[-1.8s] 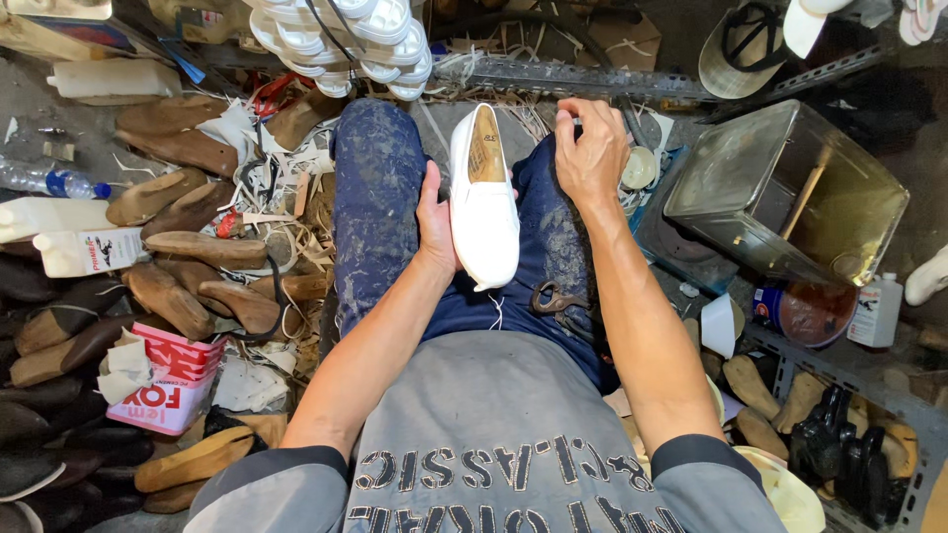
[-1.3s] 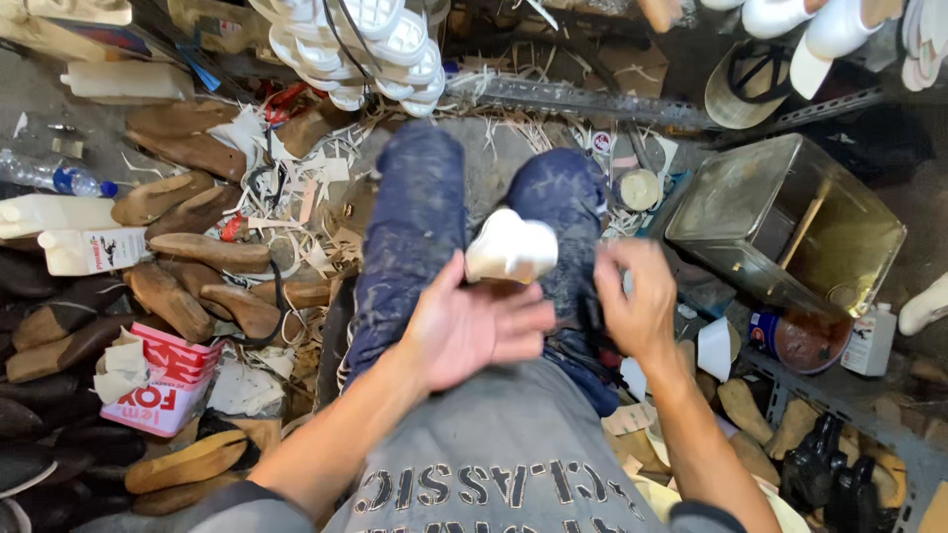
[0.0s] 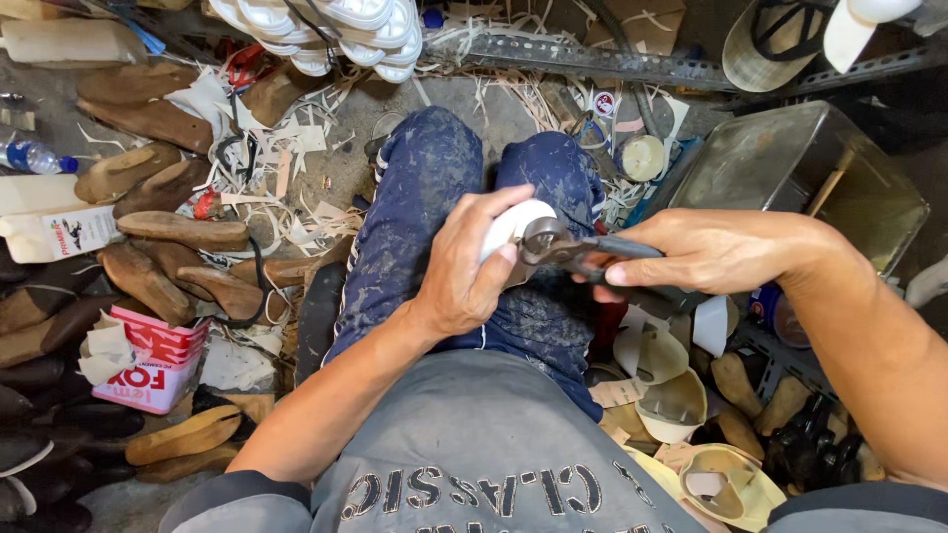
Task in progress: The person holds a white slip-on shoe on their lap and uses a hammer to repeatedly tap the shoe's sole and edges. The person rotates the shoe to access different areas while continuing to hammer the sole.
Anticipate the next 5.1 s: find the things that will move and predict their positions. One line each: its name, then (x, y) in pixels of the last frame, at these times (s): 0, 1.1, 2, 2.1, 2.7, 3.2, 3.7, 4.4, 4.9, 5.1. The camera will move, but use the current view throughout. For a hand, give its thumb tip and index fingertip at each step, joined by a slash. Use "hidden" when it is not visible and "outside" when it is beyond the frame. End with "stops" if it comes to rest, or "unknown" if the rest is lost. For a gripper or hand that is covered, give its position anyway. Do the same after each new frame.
white slip-on shoe on a wooden last: (512, 234) (554, 260) (553, 251) (555, 257) (545, 241) (546, 242) (545, 250) (555, 271) (529, 246) (529, 238)
metal lasting pincers: (590, 258) (609, 294) (617, 293) (622, 293) (604, 333) (592, 289) (600, 301) (618, 348) (578, 306) (567, 299)
left hand: (509, 247)/(525, 193) (554, 288)/(583, 228) (564, 273)/(588, 217) (571, 280)/(594, 223) (555, 260)/(559, 189) (539, 270)/(573, 203) (546, 277)/(572, 215) (555, 293)/(583, 261) (535, 269)/(539, 196) (533, 261)/(544, 204)
right hand: (610, 278)/(604, 305) (653, 346)/(638, 287) (670, 327)/(643, 287) (672, 337)/(656, 280) (622, 359)/(619, 343) (596, 327)/(569, 330) (610, 333)/(604, 348) (626, 370)/(583, 361) (581, 330)/(573, 350) (566, 319)/(562, 336)

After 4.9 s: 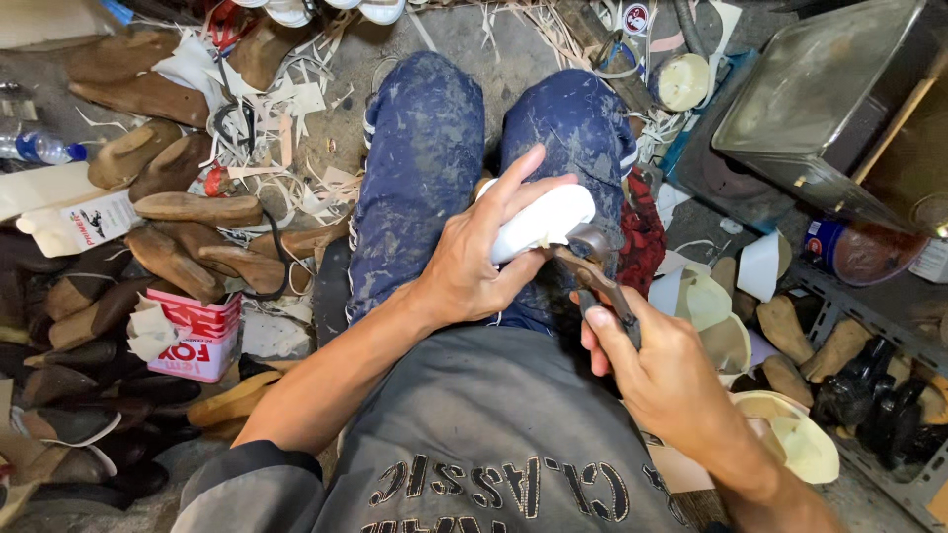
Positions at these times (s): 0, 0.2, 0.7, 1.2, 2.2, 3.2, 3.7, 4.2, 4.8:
white slip-on shoe on a wooden last: (533, 222) (532, 212) (535, 238) (519, 248) (514, 210) (518, 228) (513, 212) (511, 219) (515, 221)
metal lasting pincers: (595, 281) (583, 274) (579, 296) (572, 287) (567, 238) (562, 310) stops
cobbler's hammer with wooden handle: hidden hidden hidden hidden hidden outside (682, 27) (654, 167) (659, 154)
left hand: (542, 247)/(541, 163) (540, 238)/(548, 172) (536, 264)/(562, 203) (539, 268)/(547, 214) (509, 208)/(534, 157) (535, 235)/(528, 170) (536, 219)/(502, 138) stops
right hand: (597, 314)/(590, 334) (581, 300)/(578, 316) (588, 317)/(574, 310) (582, 327)/(573, 333) (577, 272)/(577, 284) (660, 32)/(676, 81) (666, 75)/(667, 130) (621, 195)/(622, 187) (619, 186)/(609, 163)

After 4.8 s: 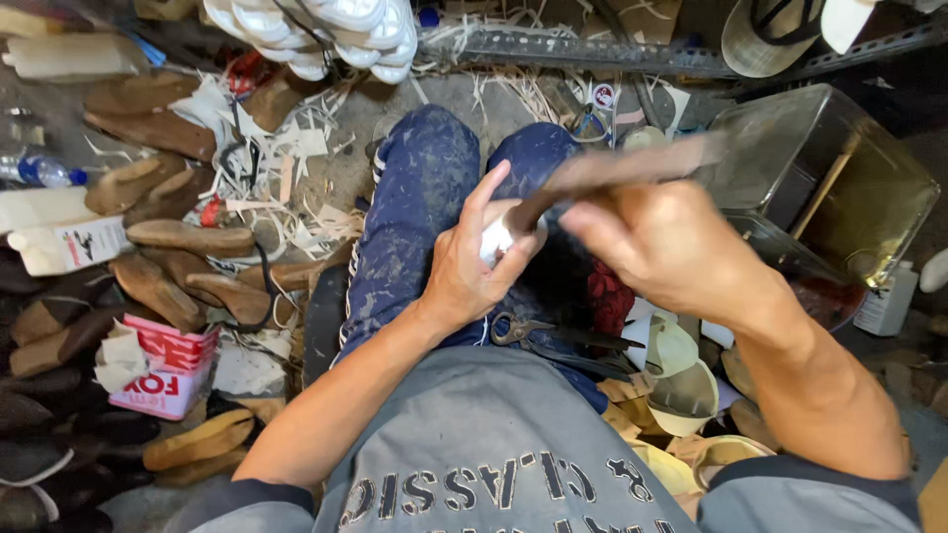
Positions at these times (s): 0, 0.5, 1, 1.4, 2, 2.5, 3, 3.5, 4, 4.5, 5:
white slip-on shoe on a wooden last: (505, 237) (484, 218) (488, 220) (485, 211) (495, 229) (485, 226) (485, 226) (487, 227) (500, 229) (509, 259) (497, 256)
cobbler's hammer with wooden handle: (622, 175) (686, 194) (576, 228) (626, 238) (699, 231) (664, 246) (639, 271) (684, 292) (687, 254) (708, 325) (688, 348)
left hand: (526, 240)/(501, 165) (497, 181)/(461, 117) (498, 186)/(472, 113) (501, 185)/(472, 114) (538, 199)/(551, 129) (558, 233)/(537, 160) (558, 228)/(537, 161) (561, 231)/(535, 165) (568, 237)/(536, 161) (547, 296)/(541, 246) (545, 291)/(537, 247)
right hand: (592, 196)/(584, 183) (666, 208)/(648, 175) (531, 217)/(550, 207) (548, 226)/(558, 210) (644, 230)/(621, 226) (621, 250)/(610, 262) (606, 260)/(624, 266) (647, 286)/(640, 265) (643, 256)/(640, 254) (655, 340)/(642, 335) (638, 327)/(617, 296)

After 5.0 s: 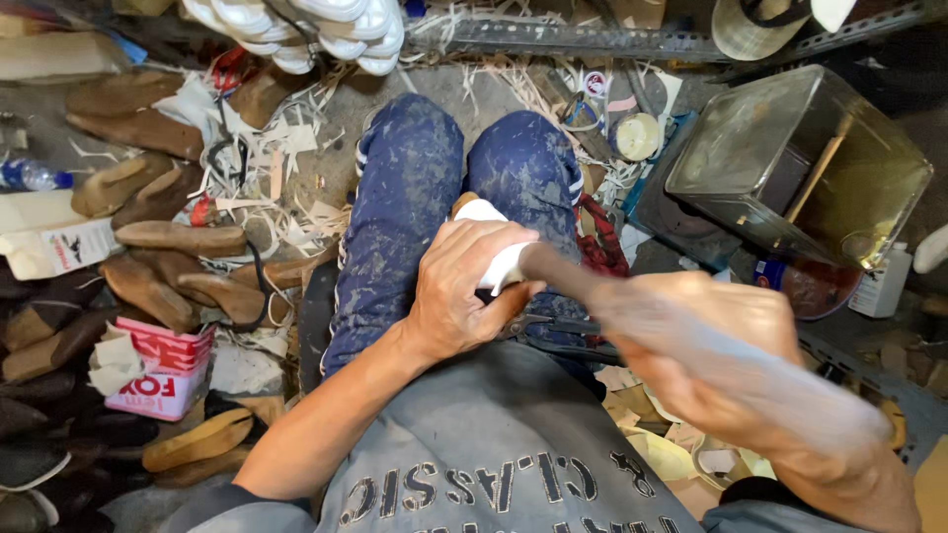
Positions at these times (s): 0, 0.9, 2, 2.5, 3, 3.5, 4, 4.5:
white slip-on shoe on a wooden last: (489, 249) (486, 255) (479, 214) (410, 189) (419, 200) (447, 201) (448, 206) (456, 220)
metal lasting pincers: (563, 335) (563, 335) (563, 335) (563, 335) (563, 335) (552, 322) (608, 337) (610, 342)
cobbler's hammer with wooden handle: (681, 333) (638, 232) (714, 233) outside hidden hidden hidden hidden
left hand: (538, 282)/(529, 238) (512, 290)/(506, 244) (478, 266)/(473, 239) (352, 177)/(421, 126) (348, 179)/(433, 163) (382, 177)/(460, 168) (387, 180)/(462, 170) (422, 270)/(464, 263)
right hand: (630, 314)/(608, 284) (616, 254)/(596, 281) (686, 246)/(666, 255) outside unknown

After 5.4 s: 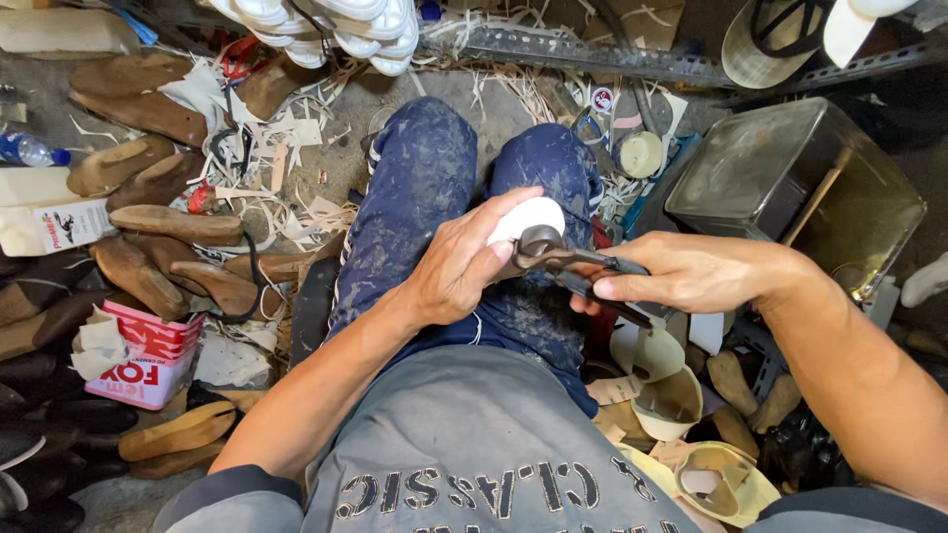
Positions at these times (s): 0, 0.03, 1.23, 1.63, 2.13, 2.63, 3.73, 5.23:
metal lasting pincers: (581, 266) (581, 264) (584, 281) (601, 288) (591, 283) (615, 291) (598, 288) (590, 282)
left hand: (507, 245)/(532, 195) (507, 243)/(530, 193) (520, 275)/(548, 192) (533, 267)/(550, 207) (537, 257)/(550, 197) (554, 263)/(584, 240) (527, 250)/(536, 180) (532, 249)/(552, 210)
right hand: (600, 292)/(578, 313) (602, 291)/(591, 316) (591, 295)/(577, 323) (628, 312)/(620, 333) (593, 303)/(587, 292) (634, 320)/(607, 291) (624, 313)/(626, 296) (591, 298)/(581, 323)

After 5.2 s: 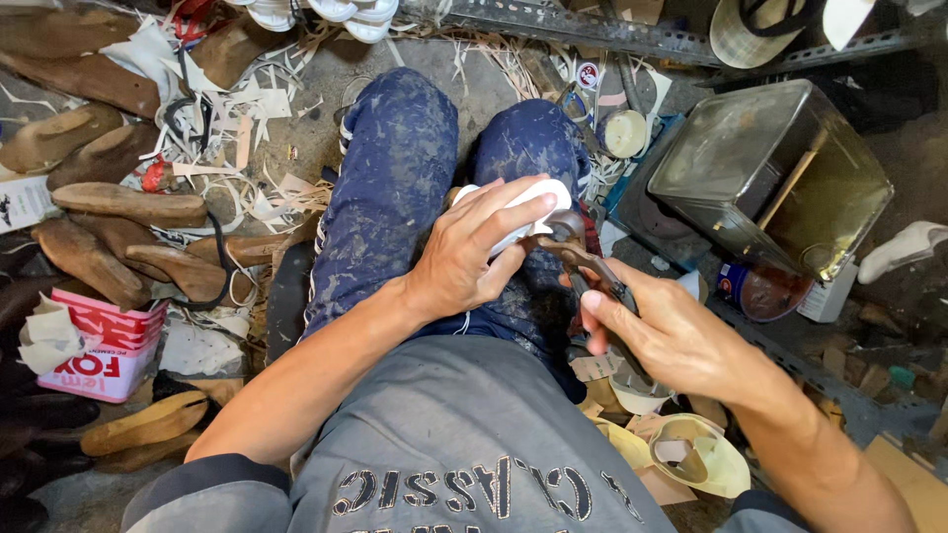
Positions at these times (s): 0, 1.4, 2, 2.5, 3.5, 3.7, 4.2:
white slip-on shoe on a wooden last: (518, 212) (515, 234) (515, 211) (517, 204) (518, 207) (518, 228) (513, 228)
metal lasting pincers: (590, 274) (569, 290) (566, 269) (577, 228) (563, 249) (553, 286) (529, 355)
left hand: (529, 238)/(552, 199) (540, 255)/(540, 207) (512, 208)/(529, 163) (517, 208)/(532, 176) (516, 209)/(535, 172) (522, 233)/(541, 194) (530, 242)/(542, 198)
right hand: (591, 291)/(578, 316) (568, 299)/(573, 315) (571, 287)/(553, 290) (598, 249)/(587, 264) (570, 269)/(568, 253) (553, 308)/(555, 310) (572, 287)/(573, 235)

